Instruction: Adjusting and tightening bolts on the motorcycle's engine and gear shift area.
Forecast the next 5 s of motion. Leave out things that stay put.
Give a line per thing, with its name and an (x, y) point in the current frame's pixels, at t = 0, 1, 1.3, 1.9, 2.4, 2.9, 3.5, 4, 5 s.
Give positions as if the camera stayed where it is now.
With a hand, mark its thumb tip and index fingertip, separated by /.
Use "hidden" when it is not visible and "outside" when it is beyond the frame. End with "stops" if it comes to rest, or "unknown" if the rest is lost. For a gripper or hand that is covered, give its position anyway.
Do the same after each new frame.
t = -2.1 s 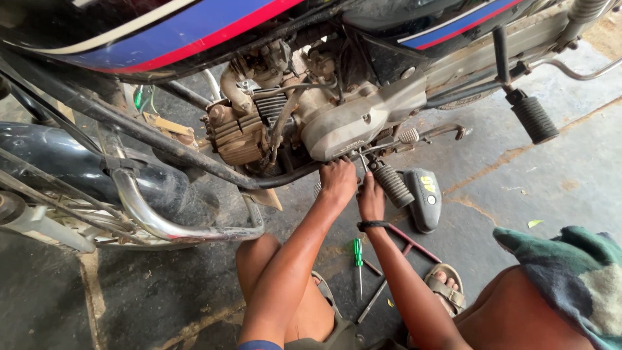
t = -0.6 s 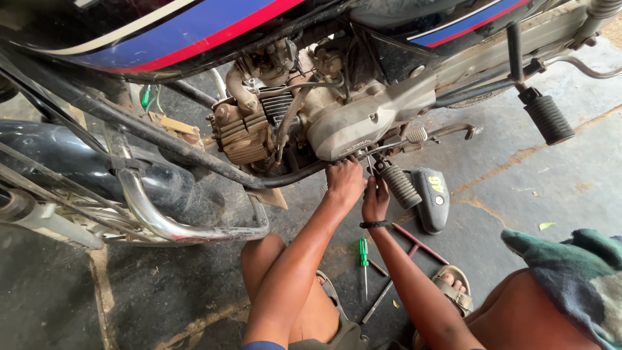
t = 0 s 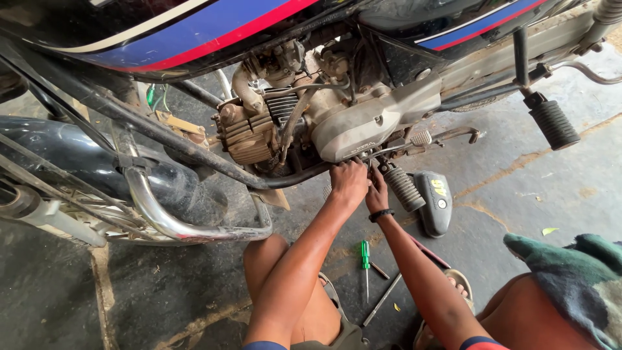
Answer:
silver spanner: (370, 168) (374, 172) (374, 177) (362, 171) (351, 165) (348, 170) (346, 176) stops
left hand: (371, 183)/(355, 166) (373, 182)/(356, 164) (371, 182)/(354, 167) (364, 194)/(353, 181) (358, 172)/(350, 169) (367, 164)/(368, 174) (365, 162)/(360, 154) stops
right hand: (367, 178)/(372, 163) (368, 180)/(376, 162) (367, 177)/(374, 161) (376, 204)/(370, 200) (395, 188)/(383, 193) (370, 192)/(371, 193) (374, 189)/(377, 194) (376, 188)/(379, 195) (386, 182)/(386, 184)

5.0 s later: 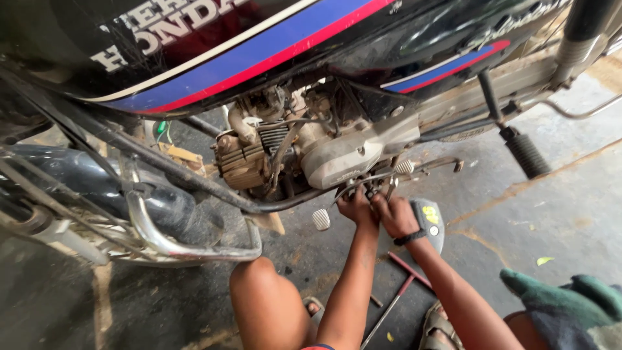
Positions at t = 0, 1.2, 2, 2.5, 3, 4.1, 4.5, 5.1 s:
silver spanner: (342, 194) (354, 191) (357, 187) (360, 194) (353, 188) (359, 193) stops
left hand: (359, 180)/(352, 176) (347, 190)/(342, 139) (337, 173)/(345, 138) stops
right hand: (376, 199)/(377, 201) (352, 199)/(351, 199) (353, 190)/(357, 183) (356, 197)/(357, 194) (353, 194)/(354, 185) (354, 187)/(357, 179) (358, 201)/(358, 199) (360, 203)/(361, 199)

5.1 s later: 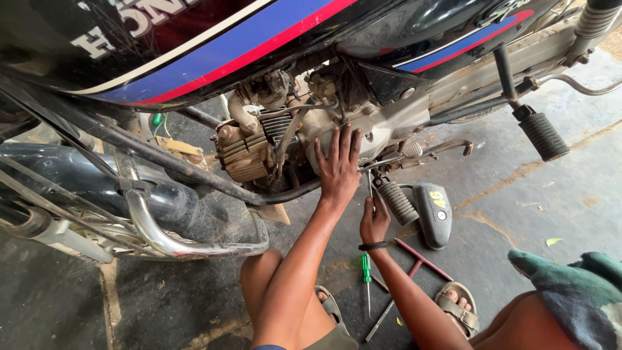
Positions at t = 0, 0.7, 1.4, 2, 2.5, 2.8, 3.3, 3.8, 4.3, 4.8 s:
right hand: (371, 196)/(372, 191) (360, 188)/(363, 181) (367, 189)/(368, 184) (363, 185)/(367, 174) (363, 182)/(365, 175) (370, 187)/(368, 185) (366, 184)/(362, 182) (364, 183)/(365, 175) stops

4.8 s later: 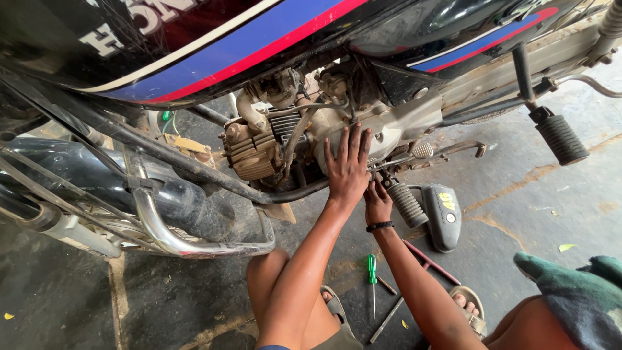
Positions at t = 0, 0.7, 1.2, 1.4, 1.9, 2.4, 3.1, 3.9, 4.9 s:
right hand: (373, 183)/(373, 174) (372, 187)/(375, 175) (373, 186)/(377, 175) (373, 185)/(378, 173) (374, 182)/(376, 172) (372, 178)/(370, 172) (372, 186)/(366, 193) (375, 185)/(370, 187) (379, 189)/(373, 189)

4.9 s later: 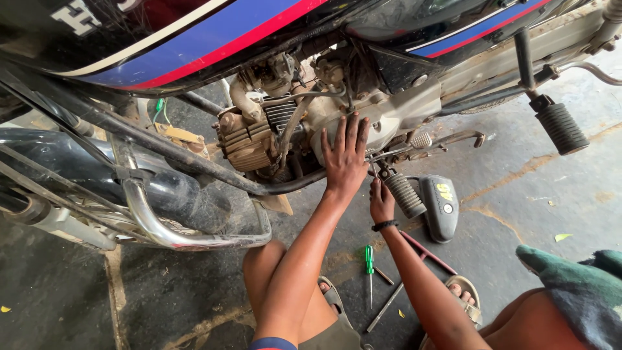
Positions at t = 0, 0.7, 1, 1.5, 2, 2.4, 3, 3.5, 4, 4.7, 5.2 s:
right hand: (377, 181)/(371, 181) (368, 177)/(371, 166) (370, 176)/(372, 165) (369, 172)/(372, 163) (372, 179)/(366, 184) (376, 182)/(369, 180) (369, 175)/(370, 167) (376, 183)/(373, 181) (371, 175)/(368, 171) (378, 182)/(371, 180) (371, 174)/(368, 167)

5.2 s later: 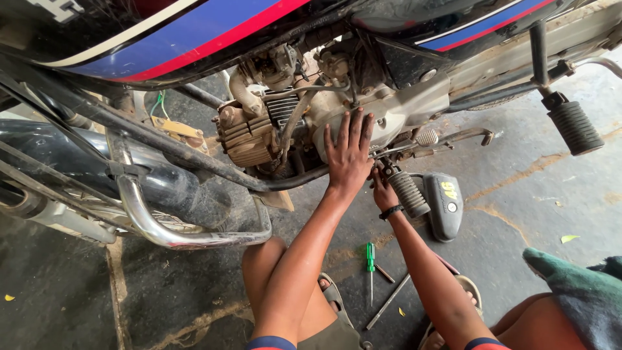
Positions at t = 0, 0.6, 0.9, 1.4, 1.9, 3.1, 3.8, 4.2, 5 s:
right hand: (375, 169)/(372, 163) (373, 176)/(373, 172) (380, 181)/(374, 178) (378, 171)/(371, 174) (377, 174)/(372, 173) (374, 166)/(370, 161) (374, 175)/(373, 170) (374, 169)/(374, 161) (382, 181)/(374, 179)

